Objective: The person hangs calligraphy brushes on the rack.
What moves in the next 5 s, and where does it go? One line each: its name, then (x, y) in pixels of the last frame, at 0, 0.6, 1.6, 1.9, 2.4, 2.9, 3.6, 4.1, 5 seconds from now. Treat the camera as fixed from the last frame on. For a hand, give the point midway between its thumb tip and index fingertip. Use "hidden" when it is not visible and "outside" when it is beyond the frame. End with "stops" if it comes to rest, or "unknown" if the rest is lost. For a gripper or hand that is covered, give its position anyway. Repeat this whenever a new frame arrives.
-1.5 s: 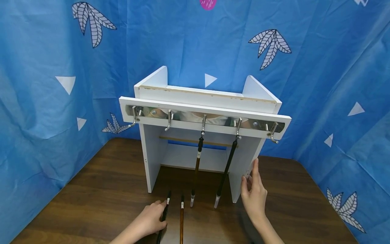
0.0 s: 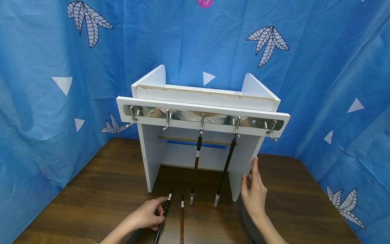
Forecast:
black calligraphy brush with white label: (161, 225) (161, 223) (162, 218) (162, 216) (162, 212) (161, 208) (161, 204) (162, 202) (162, 199)
left hand: (165, 212) (166, 207) (166, 201) (166, 199) (164, 195) (163, 192) (163, 187) (163, 185) (161, 183)

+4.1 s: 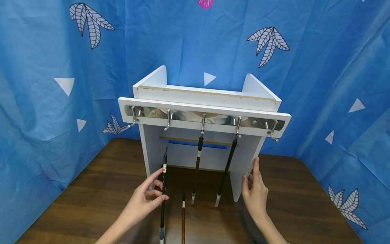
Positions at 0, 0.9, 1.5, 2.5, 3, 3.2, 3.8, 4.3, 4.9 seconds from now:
black calligraphy brush with white label: (163, 201) (163, 199) (161, 196) (160, 191) (162, 186) (163, 185) (165, 182) stops
left hand: (164, 185) (162, 182) (161, 181) (160, 177) (162, 173) (163, 172) (164, 168) stops

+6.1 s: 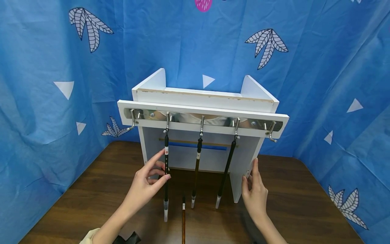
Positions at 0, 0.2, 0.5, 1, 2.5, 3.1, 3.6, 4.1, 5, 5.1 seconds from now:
black calligraphy brush with white label: (166, 178) (167, 176) (166, 175) (167, 171) stops
left hand: (166, 165) (166, 165) (166, 166) (168, 171) (166, 185) (166, 211) (176, 225) (184, 219) (187, 220) (188, 221)

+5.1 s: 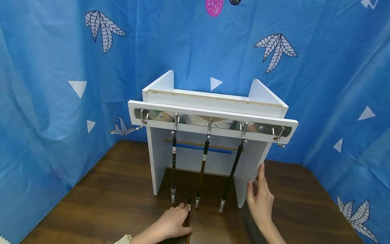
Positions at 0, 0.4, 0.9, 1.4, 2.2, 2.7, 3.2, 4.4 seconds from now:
reddish-brown calligraphy brush: (188, 230) (186, 230) (183, 230) (181, 231) (177, 233) (179, 237) (187, 236) (186, 234)
left hand: (190, 222) (188, 221) (187, 223) (187, 226) (183, 231) (188, 236) (191, 238) (195, 226)

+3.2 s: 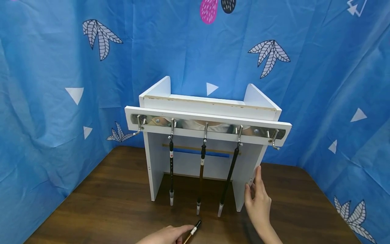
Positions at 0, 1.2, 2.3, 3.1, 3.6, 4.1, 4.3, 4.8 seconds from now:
reddish-brown calligraphy brush: (186, 241) (184, 239) (181, 235) (179, 229) (176, 228) (171, 223) (170, 221) (166, 214)
left hand: (190, 243) (193, 231) (191, 222) (186, 211) (183, 208) (176, 203) (174, 201) (168, 195)

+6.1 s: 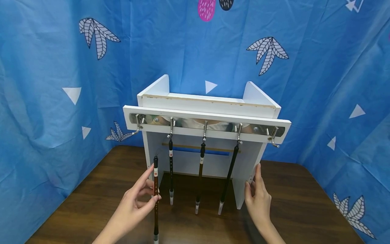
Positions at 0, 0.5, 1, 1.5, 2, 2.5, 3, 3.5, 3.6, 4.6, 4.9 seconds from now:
reddish-brown calligraphy brush: (156, 204) (151, 201) (150, 198) (147, 194) (143, 191) (141, 189) (140, 189) (141, 189) (141, 189) (143, 187) (143, 186)
left hand: (155, 183) (147, 179) (145, 177) (141, 174) (135, 170) (133, 167) (134, 166) (135, 167) (135, 167) (138, 165) (138, 164)

